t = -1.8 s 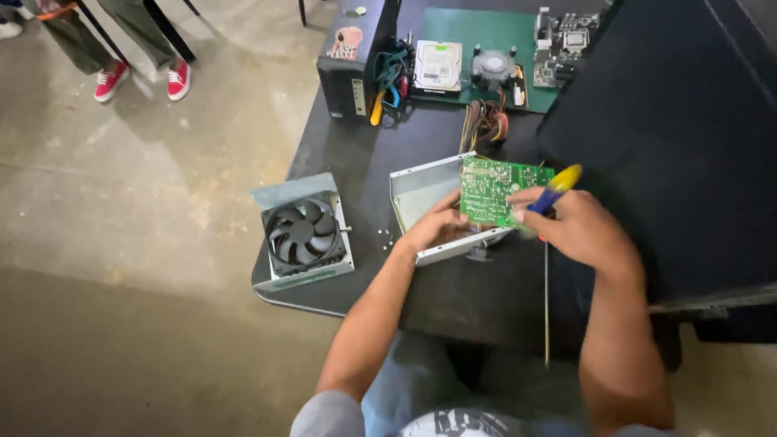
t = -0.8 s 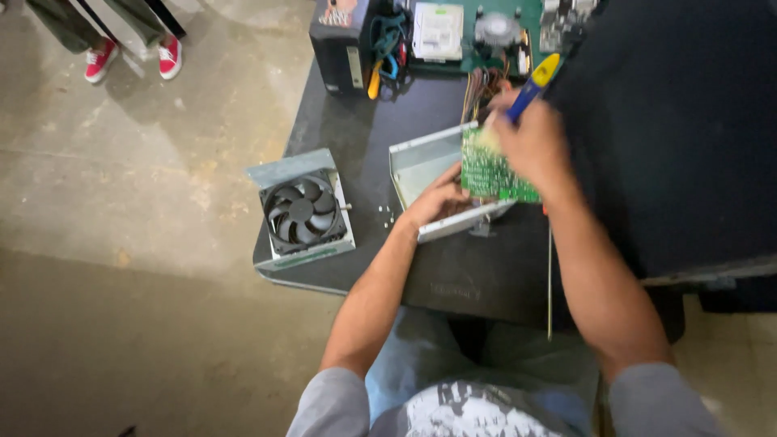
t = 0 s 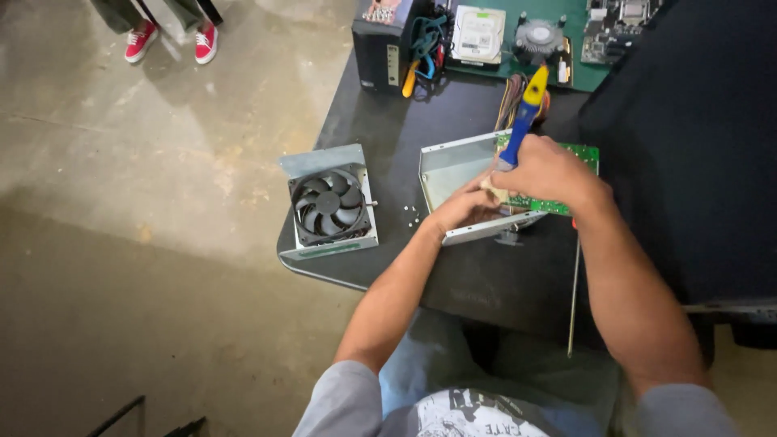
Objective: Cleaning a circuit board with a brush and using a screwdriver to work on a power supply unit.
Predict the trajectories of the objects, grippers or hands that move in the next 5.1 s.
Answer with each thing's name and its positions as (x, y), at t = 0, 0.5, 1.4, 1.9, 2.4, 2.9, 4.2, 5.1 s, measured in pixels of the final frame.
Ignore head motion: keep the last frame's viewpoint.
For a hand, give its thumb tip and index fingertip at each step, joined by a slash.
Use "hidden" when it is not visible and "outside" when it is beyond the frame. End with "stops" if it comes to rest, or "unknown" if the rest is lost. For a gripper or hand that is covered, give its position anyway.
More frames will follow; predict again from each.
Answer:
blue and yellow paintbrush: (520, 131) (530, 137) (536, 160) (546, 141) (545, 121) (575, 158) (579, 148) (594, 180)
right hand: (487, 178)/(511, 191) (499, 175)/(521, 181) (506, 186)/(509, 182) (518, 158)/(524, 159) (510, 150)/(528, 153) (560, 177)/(567, 170) (568, 141)/(590, 143) (579, 168)/(588, 190)

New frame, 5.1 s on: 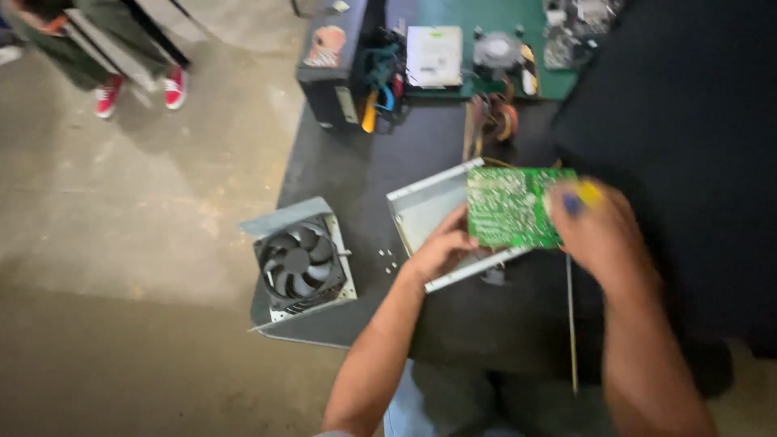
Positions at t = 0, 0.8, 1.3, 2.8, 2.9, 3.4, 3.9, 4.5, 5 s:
blue and yellow paintbrush: (573, 203) (586, 177) (562, 174) (528, 210) (561, 195) (502, 161) (486, 181) (492, 146) (531, 143)
green power supply circuit board with wires: (520, 208) (526, 207) (512, 192) (516, 197) (520, 200) (518, 196) (526, 204) stops
right hand: (554, 192)/(568, 213) (581, 180)/(568, 169) (552, 169)/(548, 153) (524, 213)/(516, 198) (552, 206)/(557, 185) (488, 167)/(502, 181) (477, 193)/(495, 182) (467, 172)/(486, 173) (497, 179)/(521, 168)

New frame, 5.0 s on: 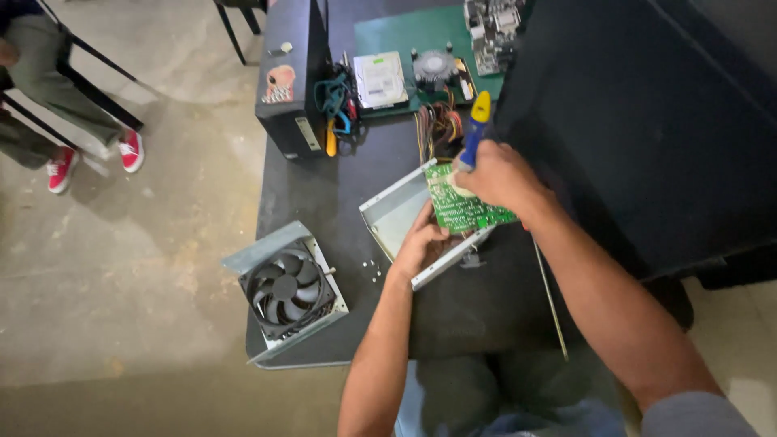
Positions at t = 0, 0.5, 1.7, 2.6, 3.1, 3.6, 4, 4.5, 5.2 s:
blue and yellow paintbrush: (472, 143) (511, 163) (515, 158) (498, 156) (527, 185) (525, 181) (525, 180) (478, 208) (463, 177)
right hand: (450, 179)/(469, 167) (508, 190)/(514, 179) (505, 171)/(509, 172) (483, 169)/(494, 180) (498, 209)/(517, 219) (496, 208)/(514, 210) (496, 210)/(511, 214) (459, 227)/(470, 224) (450, 189)/(467, 195)

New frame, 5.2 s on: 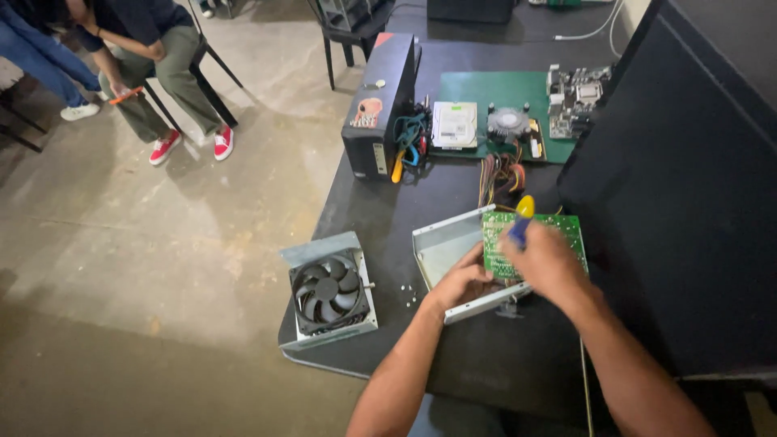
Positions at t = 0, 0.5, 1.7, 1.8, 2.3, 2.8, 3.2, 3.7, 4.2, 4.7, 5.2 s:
blue and yellow paintbrush: (518, 229) (508, 199) (560, 190) (567, 202) (571, 202) (587, 243) (565, 217) (606, 310) (625, 295) (630, 263) (499, 295)
green power supply circuit board with wires: (533, 248) (532, 249) (533, 253) (531, 254) (530, 251) (533, 251) (529, 251) (533, 252) (531, 258) (528, 244) (501, 246)
left hand: (493, 279)/(505, 241) (493, 281)/(506, 243) (496, 284)/(509, 247) (496, 283)/(508, 248) (494, 281)/(508, 246) (493, 281)/(508, 246) (491, 278)/(506, 242) (489, 282)/(504, 246) (486, 287)/(501, 250) (496, 292)/(502, 262) (464, 247)/(474, 252)
right hand: (503, 238)/(519, 248) (484, 220)/(500, 230) (548, 209)/(562, 194) (549, 226)/(568, 214) (544, 229)/(557, 233) (566, 276)/(581, 277) (560, 240)/(570, 231) (568, 311)/(573, 306) (572, 287)/(565, 286) (581, 262)/(574, 261) (530, 292)/(529, 268)

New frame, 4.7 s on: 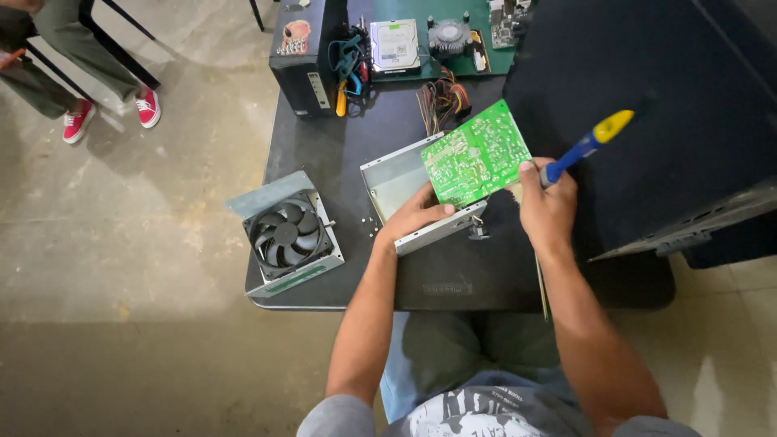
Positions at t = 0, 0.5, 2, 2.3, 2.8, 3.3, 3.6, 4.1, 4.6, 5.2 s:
blue and yellow paintbrush: (571, 157) (454, 209) (462, 212) (464, 197) (478, 187) (452, 183) (438, 195) (421, 130) (399, 139) (398, 149)
green power supply circuit board with wires: (477, 155) (452, 162) (425, 182) (422, 179) (423, 181) (433, 181) (427, 182) (425, 187) (430, 189) (424, 198)
open metal power supply casing: (418, 194) (425, 186) (430, 188) (426, 188) (426, 187) (438, 184) stops
left hand: (452, 208)/(456, 179) (417, 170)/(428, 175) (376, 154)/(432, 154) (375, 159)/(432, 160) (383, 156)/(401, 160) (378, 170)/(398, 172) (380, 160)/(410, 159) (375, 171)/(404, 155) (377, 171)/(392, 158) (378, 165)/(384, 156)
right hand: (528, 165)/(521, 165) (482, 201)/(478, 177) (434, 193)/(442, 179) (428, 184)/(433, 176) (435, 189)/(429, 178) (421, 199)/(413, 195) (418, 207)/(417, 203) (398, 136)/(411, 150) (368, 155)/(399, 149) (372, 160)/(399, 165)

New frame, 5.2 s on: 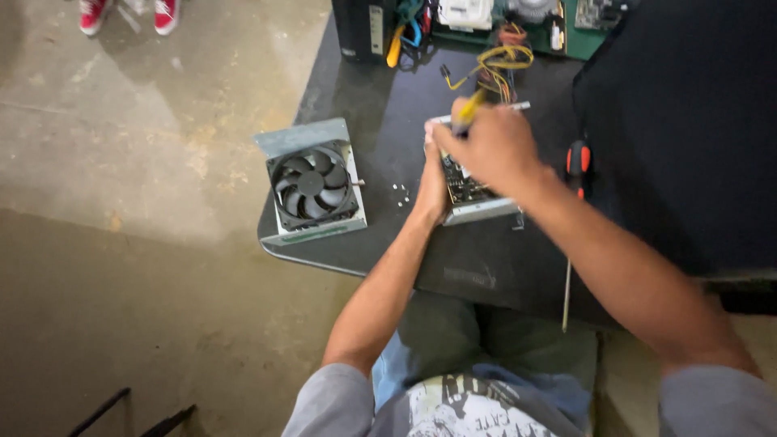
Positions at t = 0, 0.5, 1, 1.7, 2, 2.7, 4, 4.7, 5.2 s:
blue and yellow paintbrush: (464, 118) (479, 55) (493, 57) (519, 115) (427, 115) (449, 86) (528, 118) (514, 199) (515, 174)
green power supply circuit board with wires: (469, 177) (478, 163) (480, 166) (481, 171) (465, 186) (481, 165) (475, 166) (471, 163) (474, 168)
open metal power supply casing: (483, 168) (484, 169) (485, 171) (486, 172) (478, 182) (483, 169) stops
left hand: (430, 131)/(433, 121) (437, 133)/(464, 127) (437, 131)/(469, 127) (441, 125)/(452, 135) (445, 122)/(455, 130) (435, 129)/(460, 130) (433, 119)/(455, 134) (429, 126)/(453, 139) (440, 122)/(456, 138)
right hand: (432, 124)/(459, 135) (447, 77)/(489, 87) (453, 54)/(496, 93) (468, 126)/(470, 126) (430, 127)/(445, 116) (415, 112)/(462, 121) (494, 131)/(498, 148) (488, 184)/(492, 162) (490, 175)/(491, 170)

